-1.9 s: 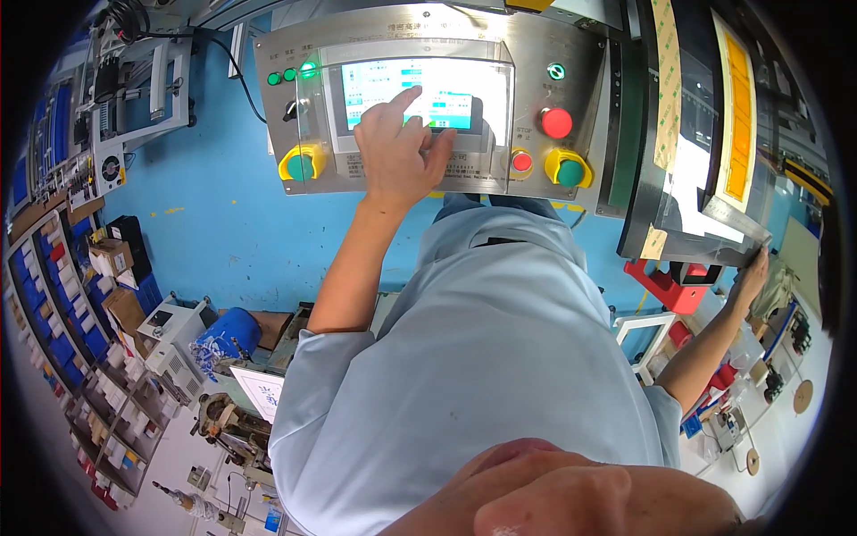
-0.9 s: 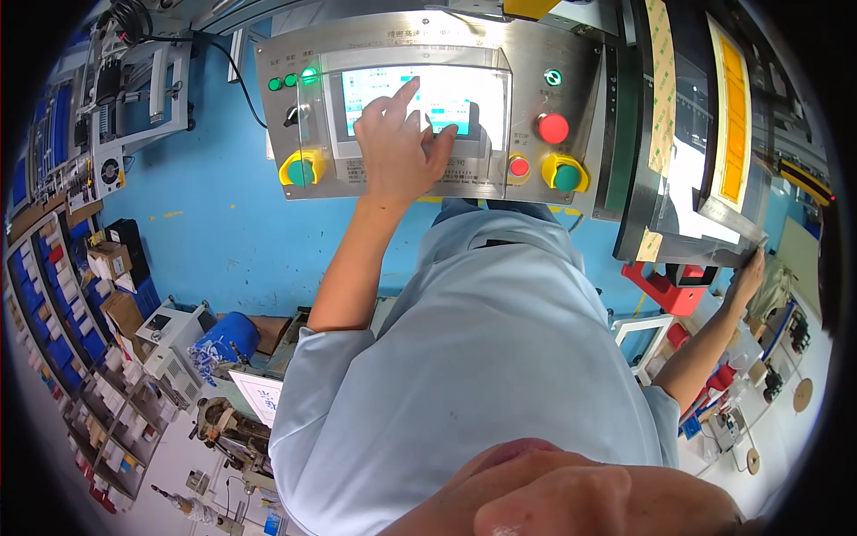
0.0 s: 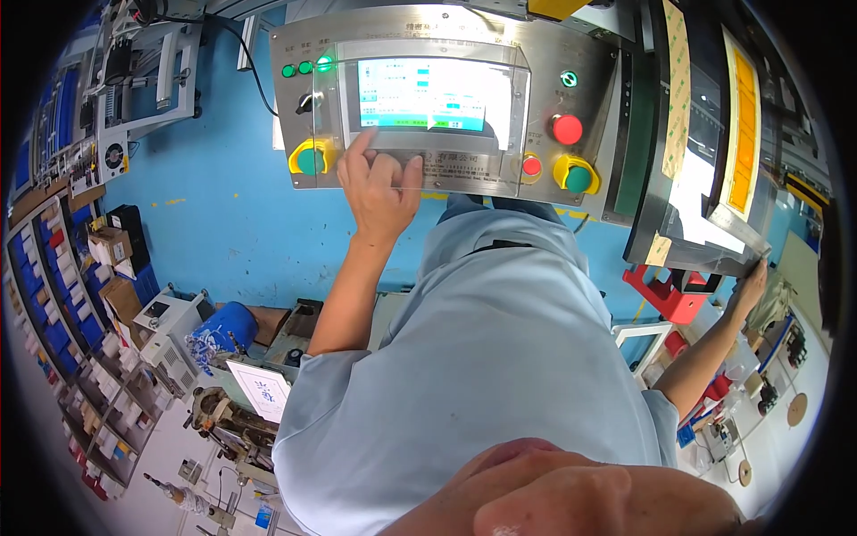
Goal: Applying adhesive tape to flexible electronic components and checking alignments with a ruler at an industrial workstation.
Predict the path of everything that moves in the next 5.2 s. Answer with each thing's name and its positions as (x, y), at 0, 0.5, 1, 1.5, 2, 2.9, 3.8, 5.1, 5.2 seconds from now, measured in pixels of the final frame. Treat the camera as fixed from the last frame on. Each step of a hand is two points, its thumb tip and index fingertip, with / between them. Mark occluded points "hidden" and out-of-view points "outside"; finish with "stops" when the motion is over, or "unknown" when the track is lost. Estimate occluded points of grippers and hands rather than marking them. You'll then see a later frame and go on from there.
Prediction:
left hand: (415, 160)/(397, 178) (415, 157)/(397, 171) (417, 137)/(396, 154) (478, 149)/(451, 160) (478, 146)/(452, 157) (435, 160)/(413, 176) (412, 161)/(392, 179) (413, 124)/(392, 147) (412, 126)/(392, 148)

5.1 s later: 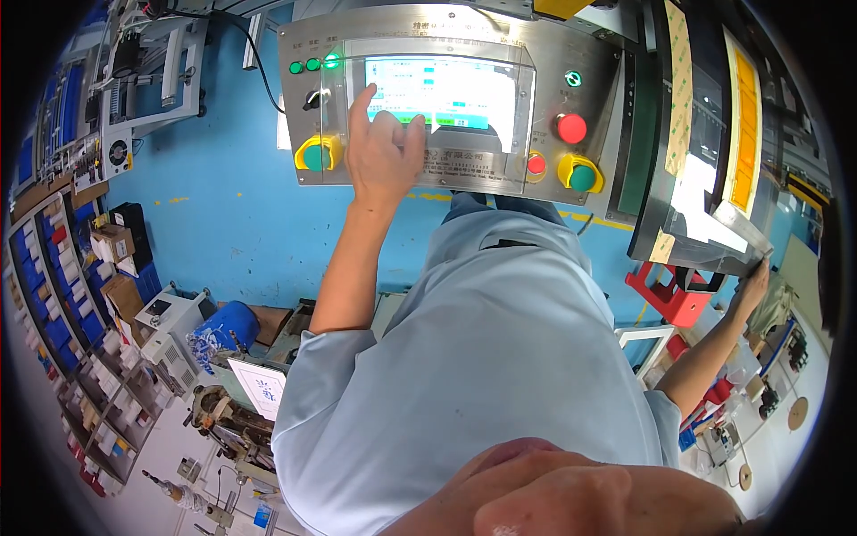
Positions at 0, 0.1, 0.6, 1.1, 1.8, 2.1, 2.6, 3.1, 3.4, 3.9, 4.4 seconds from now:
steel try square: (743, 229) (743, 231) (741, 226) (720, 232) (723, 231) (722, 224) (703, 211) (715, 260) (728, 271) (724, 147) hidden
left hand: (418, 122)/(397, 144) (418, 124)/(397, 145) (415, 137)/(397, 158) (437, 177)/(416, 191) (551, 224)/(538, 238) (530, 233)/(516, 240) (528, 215)/(516, 225) (517, 213)/(502, 217) (563, 253)/(554, 248) (632, 300)/(617, 289) (447, 323)/(444, 313)
right hand: (765, 260)/(758, 255) (765, 261)/(759, 255) (763, 257)/(758, 252) (757, 267)/(747, 262) (758, 270)/(749, 269) (744, 259)/(737, 254) (753, 253)/(748, 238) (759, 308)/(755, 300) (791, 271)/(784, 255) (766, 98)/(761, 83) (799, 135)/(793, 118)

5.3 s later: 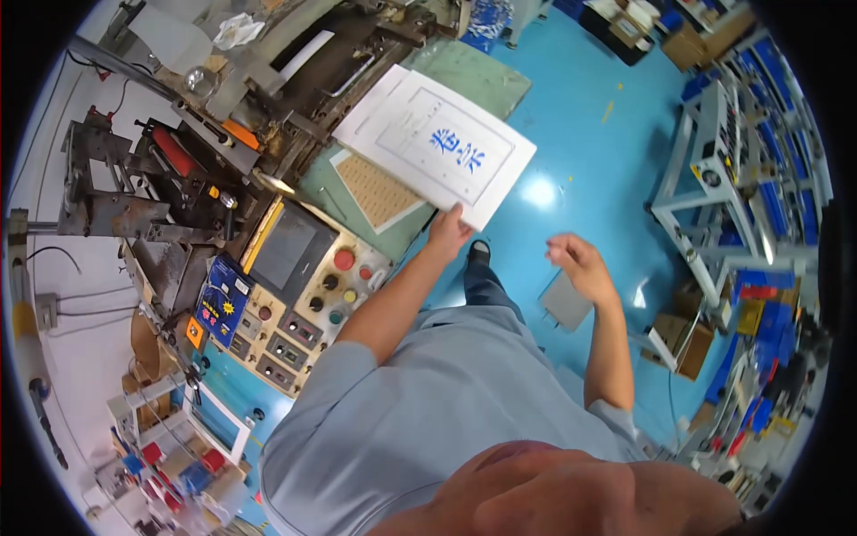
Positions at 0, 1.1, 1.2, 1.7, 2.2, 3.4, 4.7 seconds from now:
white paper folder with blue characters: (435, 145) (431, 166) (431, 167) (442, 152) (484, 196) stops
wide transparent plastic ruler: hidden (416, 80) (416, 80) (549, 145) (547, 413) outside outside
left hand: (460, 203)/(463, 203) (439, 245)/(436, 252) (441, 245)/(436, 252) (462, 245)/(452, 232) (554, 418)/(555, 418) outside outside
right hand: (552, 250)/(549, 245) (433, 79)/(420, 66) (436, 80)/(424, 68) (539, 141)/(538, 136) (523, 443)/(528, 439) outside outside

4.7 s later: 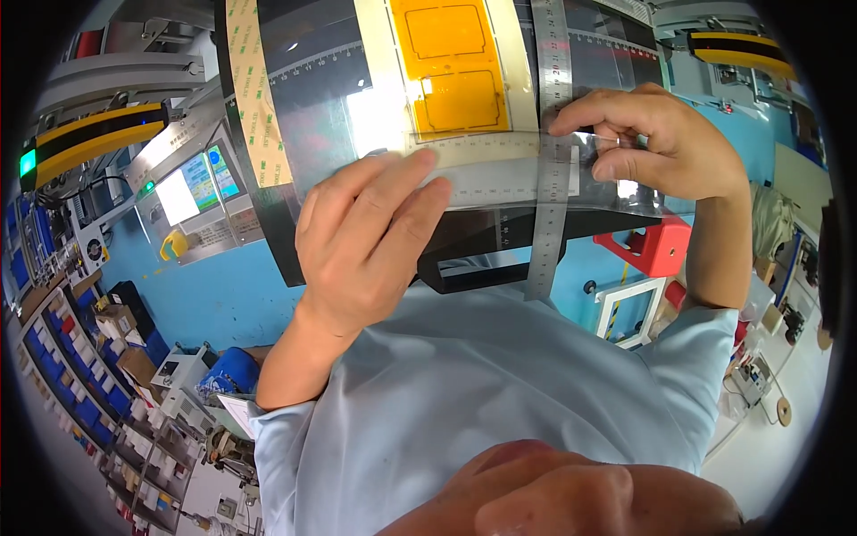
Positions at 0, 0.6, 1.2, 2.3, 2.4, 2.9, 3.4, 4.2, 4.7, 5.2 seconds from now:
wide transparent plastic ruler: (522, 172) (521, 166) (524, 167) (535, 168) (536, 168) (538, 164) (658, 151) (434, 328) (402, 321) (401, 318)
left hand: (425, 202)/(435, 184) (431, 201)/(442, 181) (428, 202)/(443, 182) (432, 205)/(434, 185) (432, 206)/(437, 183) (433, 201)/(433, 182) (364, 301)/(347, 301) (222, 224)/(212, 226) (216, 204)/(202, 210) (216, 204)/(204, 212)
right hand: (599, 184)/(565, 127) (615, 153)/(580, 122) (612, 149)/(579, 121) (608, 153)/(574, 123) (607, 149)/(571, 122) (609, 152)/(574, 121) (694, 201)/(670, 108) (426, 434)/(428, 382) (392, 421)/(394, 371) (391, 420)/(397, 368)

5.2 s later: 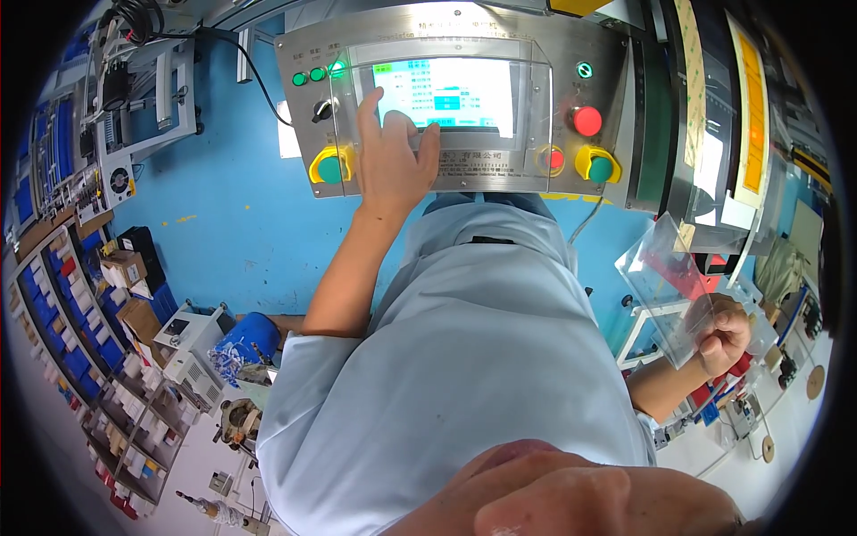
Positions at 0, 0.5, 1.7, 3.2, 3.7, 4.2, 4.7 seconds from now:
left hand: (433, 131)/(409, 135) (475, 153)/(451, 159) (464, 155)/(442, 163) (486, 179)/(463, 187) (484, 177)/(462, 185) (481, 174)/(460, 183) (470, 165)/(450, 173)

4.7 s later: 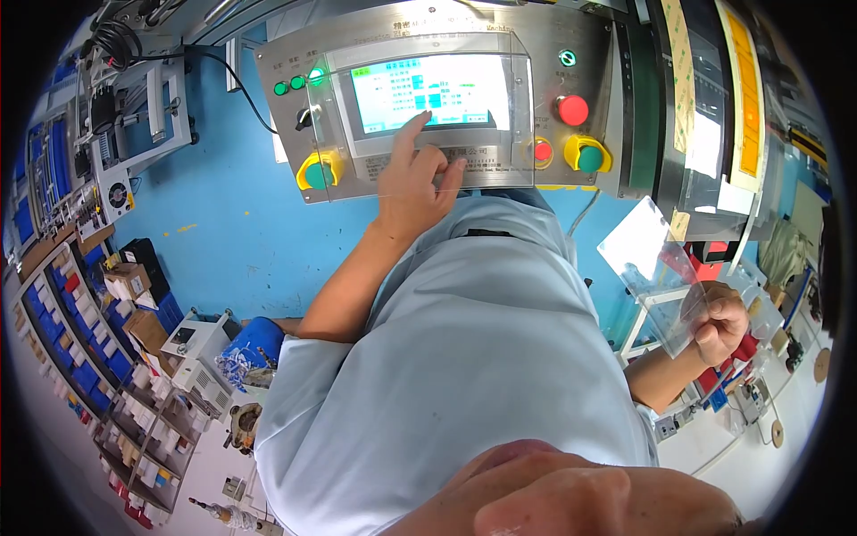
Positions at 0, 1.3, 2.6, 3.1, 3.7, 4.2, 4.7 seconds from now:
wide transparent plastic ruler: (659, 276) (651, 269) (652, 274) (650, 282) (659, 303) (755, 255) (773, 243)
cream board with amber film pattern: (746, 100) (746, 100) (746, 100) (746, 100) (746, 100) (746, 100) (710, 74)
left hand: (457, 162)/(437, 172) (436, 137)/(416, 152) (477, 146)/(455, 156) (476, 144)/(456, 150) (481, 172)/(463, 175) (620, 242)/(620, 234) unknown
right hand: (700, 346)/(708, 308) (697, 337)/(704, 298) (696, 343)/(704, 303) (688, 349)/(698, 314) (686, 367)/(698, 334) (764, 304)/(768, 262) (774, 269)/(767, 263)

